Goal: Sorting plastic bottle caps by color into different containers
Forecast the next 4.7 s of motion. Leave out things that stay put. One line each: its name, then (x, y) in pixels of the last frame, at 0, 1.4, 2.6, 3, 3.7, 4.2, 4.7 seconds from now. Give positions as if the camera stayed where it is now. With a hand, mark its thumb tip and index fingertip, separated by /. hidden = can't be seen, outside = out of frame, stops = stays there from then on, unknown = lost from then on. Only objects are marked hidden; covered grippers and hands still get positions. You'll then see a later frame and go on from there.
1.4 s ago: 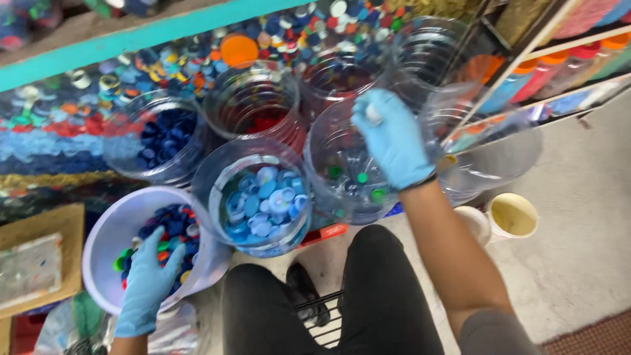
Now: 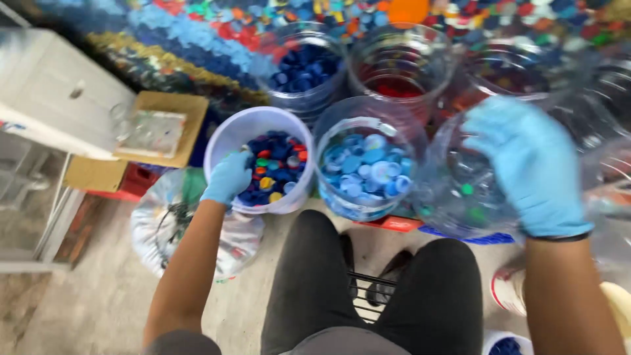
light blue bottle cap: hidden (261, 166) (383, 197) hidden hidden hidden hidden
left hand: (247, 171)/(251, 159) (258, 169)/(261, 158) (245, 191)/(248, 166) (253, 172)/(245, 167) (250, 180)/(251, 178) (260, 175)/(261, 167) (261, 179)/(261, 145)
right hand: (508, 115)/(486, 102) (255, 177)/(254, 158) (364, 190)/(364, 177) (363, 199)/(360, 184) (325, 202)/(325, 187) (256, 173)/(263, 157) (258, 162)/(261, 158)

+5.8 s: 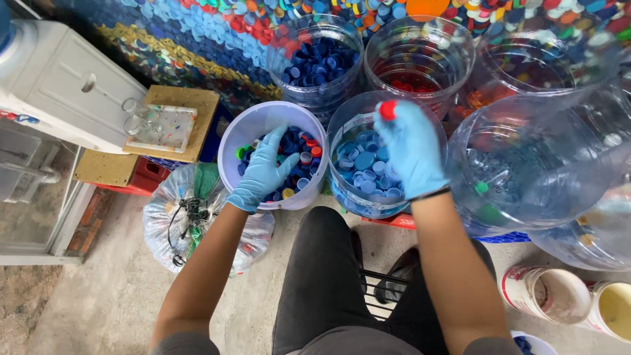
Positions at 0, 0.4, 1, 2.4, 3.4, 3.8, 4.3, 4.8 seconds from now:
red bottle cap: (387, 110) (468, 61) hidden hidden hidden hidden hidden hidden
red bottle cap: hidden hidden (277, 151) (323, 126) hidden hidden hidden hidden
orange bottle cap: (317, 152) (317, 152) (317, 152) (317, 152) (311, 149) (292, 152) (336, 129) (504, 54)
left hand: (298, 156)/(288, 126) (287, 187)/(280, 181) (271, 170)/(278, 161) (283, 130)/(285, 126) (315, 151)/(310, 150) (294, 156)/(294, 149) (339, 139)/(344, 119) (309, 128)/(309, 107)
right hand: (395, 105)/(397, 102) (473, 55)/(470, 53) (446, 45)/(445, 50) (311, 133)/(310, 117) (392, 73)/(395, 55) (343, 113)/(340, 96) (339, 130)/(336, 123) (512, 60)/(512, 47)

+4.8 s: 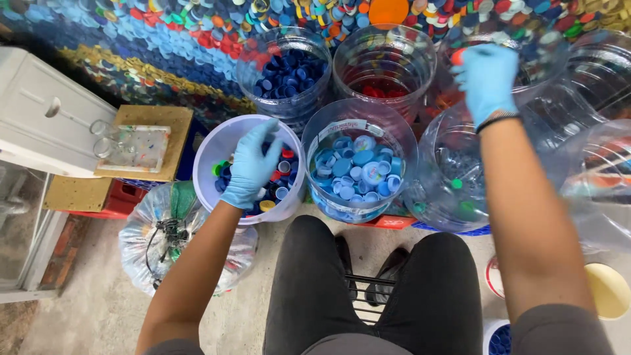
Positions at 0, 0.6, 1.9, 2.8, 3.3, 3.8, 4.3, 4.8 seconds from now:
red bottle cap: (288, 154) (288, 154) (288, 154) (320, 122) hidden hidden hidden hidden
red bottle cap: hidden hidden hidden hidden hidden hidden (273, 136) (337, 116)
left hand: (279, 140)/(277, 120) (272, 182)/(275, 170) (288, 154)/(287, 149) (320, 122)/(320, 120) (276, 148)/(284, 141) (282, 153)/(279, 153) (280, 142)/(272, 134) (319, 144)/(313, 127)
right hand: (466, 62)/(464, 50) (429, 67)/(425, 56) (378, 59)/(381, 59) (316, 133)/(317, 108) (376, 71)/(402, 48) (366, 126)/(368, 109) (333, 145)/(334, 129) (334, 114)/(336, 114)

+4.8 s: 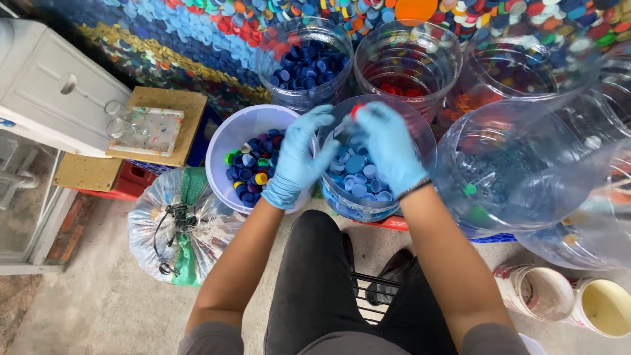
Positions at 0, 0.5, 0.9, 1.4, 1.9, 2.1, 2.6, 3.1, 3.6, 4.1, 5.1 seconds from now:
red bottle cap: (357, 110) (408, 63) hidden hidden hidden hidden hidden hidden hidden hidden hidden
red bottle cap: hidden (293, 166) (291, 161) (290, 136) (368, 79) (407, 58) hidden hidden hidden hidden hidden
left hand: (338, 138)/(333, 120) (292, 173)/(295, 166) (289, 166)/(286, 160) (287, 135)/(284, 111) (286, 124)/(287, 111) (276, 152)/(278, 140) (280, 158)/(278, 150) (278, 154)/(277, 143) (295, 56)/(267, 44) (305, 152)/(297, 144) (296, 157)/(292, 143)
right hand: (354, 109)/(356, 108) (415, 60)/(408, 61) (407, 68)/(401, 62) (325, 143)/(322, 114) (359, 86)/(358, 84) (410, 51)/(439, 37) (385, 87)/(390, 74) (362, 141)/(358, 129) (373, 159)/(372, 141) (366, 167)/(373, 147) (356, 199)/(362, 190)

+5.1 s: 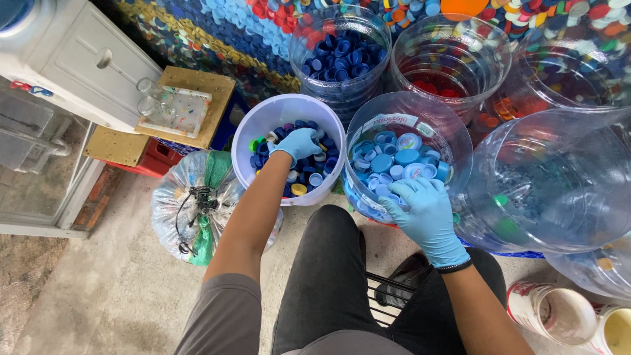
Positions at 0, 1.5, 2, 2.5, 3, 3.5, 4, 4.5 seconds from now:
handful of dark blue caps: hidden hidden hidden (306, 127) (310, 141) (317, 135) hidden hidden
red bottle cap: hidden hidden hidden hidden (303, 127) (294, 127) (304, 154) (393, 65)
left hand: (321, 150)/(317, 135) (305, 162)/(315, 138) (304, 149)/(309, 142) (326, 130)/(324, 116) (308, 134)/(302, 126) (298, 120)/(299, 123) (304, 151)/(307, 151) (392, 63)/(393, 72)
right hand: (382, 199)/(389, 190) (380, 198)/(387, 187) (369, 181)/(376, 161) (321, 115)/(311, 110) (303, 127)/(296, 115) (311, 121)/(305, 111) (362, 23)/(357, 48) (397, 69)/(389, 54)

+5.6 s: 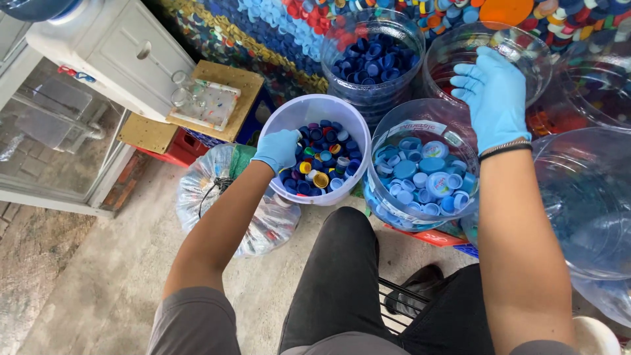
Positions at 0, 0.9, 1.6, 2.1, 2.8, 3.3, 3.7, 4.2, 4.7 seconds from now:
handful of dark blue caps: hidden hidden (331, 128) (379, 87) hidden hidden hidden hidden hidden
handful of dark blue caps: hidden hidden hidden hidden hidden hidden (306, 138) (301, 142) (317, 112)
left hand: (290, 154)/(300, 140) (296, 185)/(295, 167) (347, 142)/(346, 109) (316, 146)/(309, 131) (336, 150)/(334, 127) (323, 145)/(329, 134) (310, 143)/(316, 135) (304, 137)/(313, 131) (315, 109)/(317, 95)
right hand: (482, 58)/(479, 47) (391, 105)/(382, 98) (342, 108)/(329, 105) (393, 61)/(377, 74) (408, 25)/(402, 40) (350, 89)/(350, 80) (337, 145)/(337, 144) (346, 149)/(346, 149) (314, 97)/(312, 104)

